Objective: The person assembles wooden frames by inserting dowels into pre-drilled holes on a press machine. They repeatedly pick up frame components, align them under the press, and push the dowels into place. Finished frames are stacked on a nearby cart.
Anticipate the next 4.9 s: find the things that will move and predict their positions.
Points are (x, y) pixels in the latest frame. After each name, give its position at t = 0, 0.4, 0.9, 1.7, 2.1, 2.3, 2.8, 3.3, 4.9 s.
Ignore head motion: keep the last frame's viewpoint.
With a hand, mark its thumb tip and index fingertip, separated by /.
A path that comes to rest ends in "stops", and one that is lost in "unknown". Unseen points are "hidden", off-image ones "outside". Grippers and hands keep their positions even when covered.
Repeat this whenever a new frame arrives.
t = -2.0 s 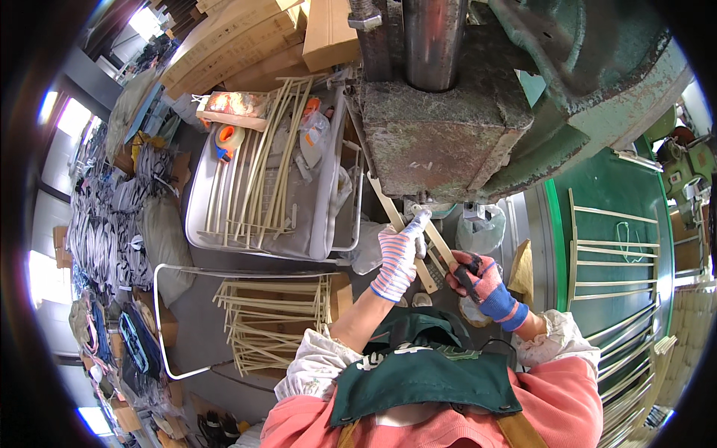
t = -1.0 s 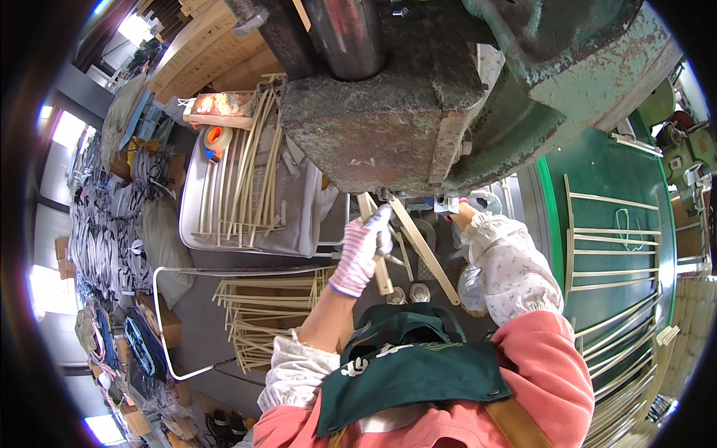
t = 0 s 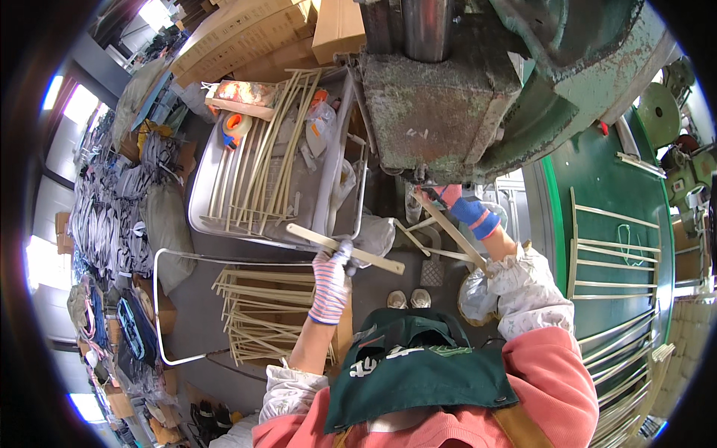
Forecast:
cream slatted frame section: (345, 249) (344, 256) (365, 265) (367, 266) (384, 250) (386, 248) (381, 244) (375, 243) (318, 264)
cream slatted frame section: (453, 233) (453, 233) (449, 237) (451, 225) (446, 227) (445, 226) (447, 254) (445, 255) (332, 363)
small black pliers: (431, 196) (432, 197) (435, 200) (444, 216) (443, 228) (442, 226) (435, 213) (432, 206) hidden
left hand: (347, 243)/(348, 242) (343, 251)/(344, 249) (364, 263)/(362, 259) (387, 243)/(391, 258) (407, 214)/(411, 226) (407, 209)/(411, 221) (409, 210)/(409, 220) (408, 217)/(409, 217) (189, 265)/(189, 268)
right hand: (426, 190)/(422, 191) (426, 184)/(418, 183) (431, 209)/(424, 201) (445, 232)/(437, 202) (444, 240)/(431, 200) (444, 242)/(430, 200) (434, 231)/(429, 190) (432, 228)/(431, 208) (501, 253)/(494, 243)

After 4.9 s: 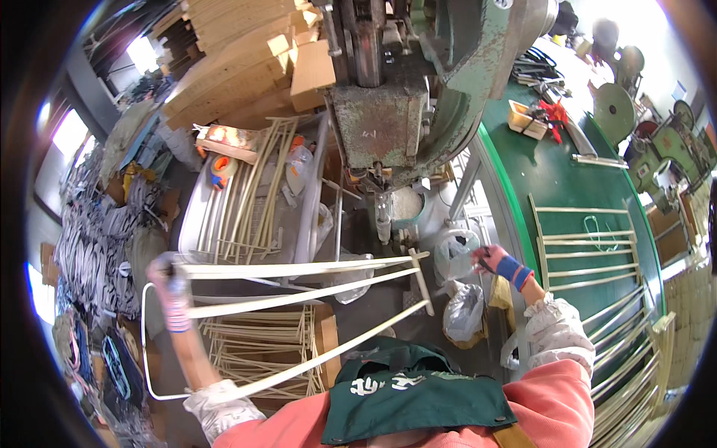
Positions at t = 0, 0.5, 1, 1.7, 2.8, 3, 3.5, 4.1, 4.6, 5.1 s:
cream slatted frame section: (303, 270) (358, 303) (406, 334) (385, 260) (376, 261) (379, 260) (379, 260) (369, 260) (365, 259) (355, 259)
cream slatted frame section: (319, 356) (372, 370) (429, 277) (413, 238) (409, 255) (409, 255) (409, 255) (416, 251) (419, 236) (415, 245)
small black pliers: hidden (480, 262) (428, 272) (427, 248) (403, 220) (400, 215) (397, 227) (398, 226) stops
left hand: (189, 265)/(188, 271) (304, 387)/(299, 386) (420, 297)/(421, 274) (391, 212)/(390, 220) (379, 230)/(377, 216) (381, 229)/(378, 214) (381, 226)/(380, 211) (375, 221)/(376, 206) (380, 221)/(384, 210) (383, 221)/(388, 214)
right hand: (468, 256)/(461, 249) (465, 271)/(458, 258) (437, 275)/(428, 267) (415, 238)/(408, 235) (404, 206)/(394, 205) (393, 209)/(386, 207) (394, 225)/(387, 217) (389, 222)/(385, 220) (392, 214)/(387, 220) (391, 221)/(386, 221)

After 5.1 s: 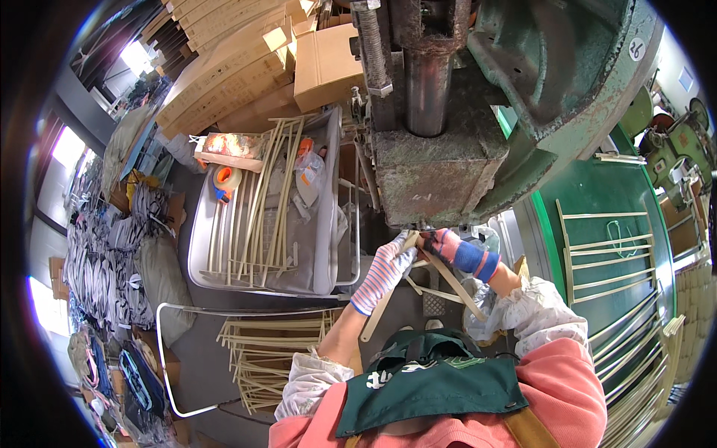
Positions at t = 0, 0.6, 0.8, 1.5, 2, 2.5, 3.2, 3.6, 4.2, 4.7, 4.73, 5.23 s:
cream slatted frame section: (385, 293) (386, 265) (382, 263) (378, 259) (358, 318) (405, 426) (351, 396) (426, 423) (384, 392) (303, 394) (306, 394) (277, 356)
cream slatted frame section: (450, 279) (447, 262) (452, 258) (456, 252) (444, 323) (465, 407) (412, 375) (458, 366) (368, 436) (315, 362) (309, 363) (275, 336)
small black pliers: (429, 244) (470, 276) (481, 267) (488, 256) (489, 304) (473, 318) (450, 337) hidden hidden hidden hidden hidden
left hand: (414, 252)/(419, 241) (375, 288)/(380, 295) (370, 284)/(373, 294) (363, 281)/(364, 290) (341, 359)/(331, 338) outside outside/(338, 442) (425, 440)/(420, 428) (386, 384)/(364, 372) (302, 377)/(291, 375) (293, 385)/(282, 384) (273, 356)/(269, 357)
right hand: (420, 244)/(414, 243) (459, 273)/(458, 278) (470, 265)/(464, 271) (473, 261)/(468, 263) (475, 326)/(485, 310) (502, 370)/(493, 371) (447, 356)/(449, 339) (470, 315)/(487, 311) (459, 423)/(455, 378) (392, 362)/(392, 355) (385, 364)/(385, 356) (341, 352)/(342, 355)

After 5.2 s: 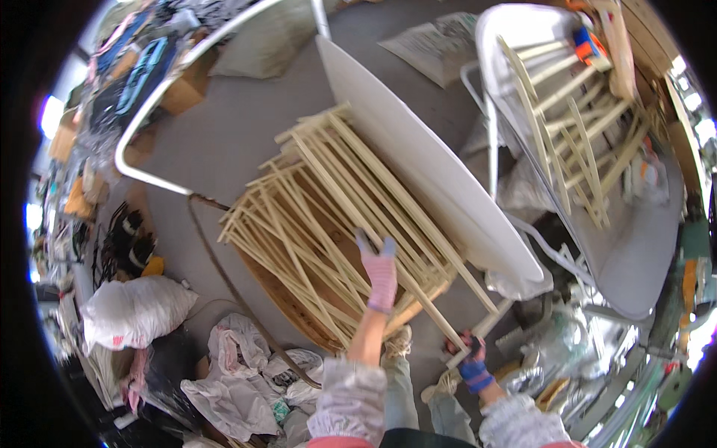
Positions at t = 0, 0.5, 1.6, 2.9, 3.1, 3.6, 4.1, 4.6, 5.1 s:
cream slatted frame section: (375, 241) (366, 208) (387, 203) stops
cream slatted frame section: (420, 224) (393, 208) (403, 190) stops
cream hinged slatted frame: hidden (292, 261) (294, 282) (292, 274) (290, 268) (288, 270) (285, 270) (292, 273) (298, 271)
left hand: (383, 243)/(363, 230) (385, 214)/(357, 203) (330, 328)/(334, 328) (314, 326)/(310, 331) (307, 314)/(300, 316) (302, 313)/(299, 315) (287, 301)/(291, 307) (300, 309)/(284, 315) (304, 328)/(299, 326)
right hand: (475, 336)/(469, 338) (454, 284)/(449, 292) (391, 314)/(395, 303) (340, 293)/(344, 282) (342, 292)/(345, 280) (336, 309)/(336, 293) (331, 303)/(328, 287) (367, 311)/(365, 297) (343, 286)/(353, 287)

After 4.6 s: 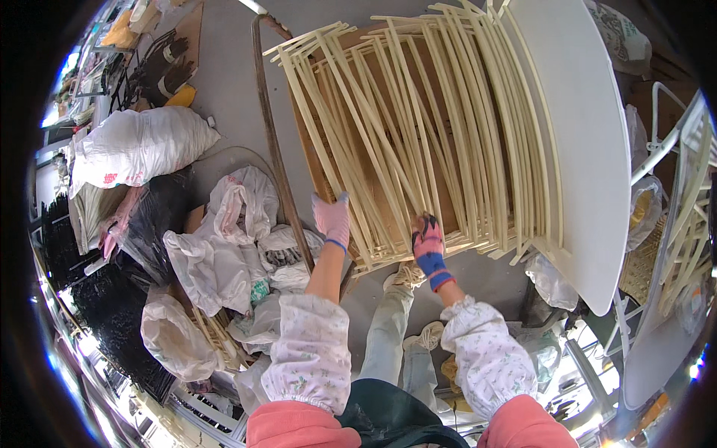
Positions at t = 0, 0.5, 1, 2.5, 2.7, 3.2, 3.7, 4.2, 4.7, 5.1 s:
cream hinged slatted frame: (356, 151) (360, 151) (360, 145) (389, 150) (381, 150) (390, 160) (393, 158) (383, 149) (379, 145) (378, 132)
left hand: (340, 194)/(317, 194) (334, 217)/(328, 212) (340, 207)/(319, 197) (363, 197)/(347, 189) (354, 203)/(338, 191) (346, 204)/(326, 189) (330, 221)/(323, 193) (331, 227)/(320, 193) (340, 204)/(326, 177) (420, 202)/(419, 175)
right hand: (414, 231)/(419, 214) (400, 189)/(406, 195) (383, 226)/(402, 214) (443, 235)/(451, 222) (434, 231)/(443, 217) (447, 239)/(455, 224) (434, 245)/(443, 231) (416, 231)/(429, 218) (411, 230)/(423, 219) (428, 242)/(439, 231)

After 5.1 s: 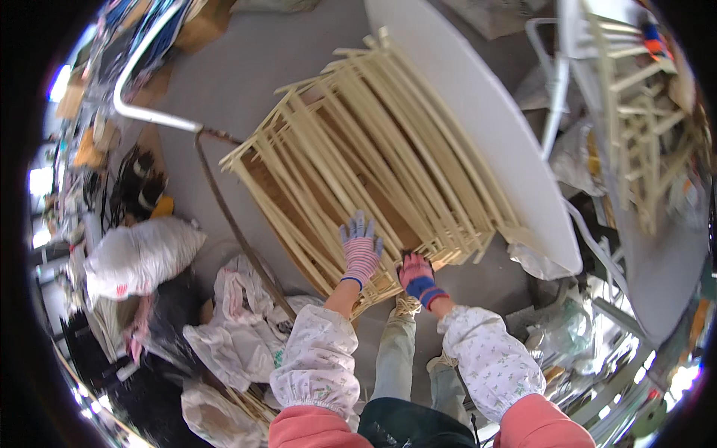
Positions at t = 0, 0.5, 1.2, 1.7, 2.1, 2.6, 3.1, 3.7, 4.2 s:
left hand: (375, 240)/(365, 218) (463, 338)/(459, 328) (570, 419)/(571, 411) (575, 432)/(575, 425) (575, 446)/(581, 442) outside/(592, 444) unknown
right hand: (399, 271)/(406, 257) (547, 407)/(556, 404) outside outside unknown

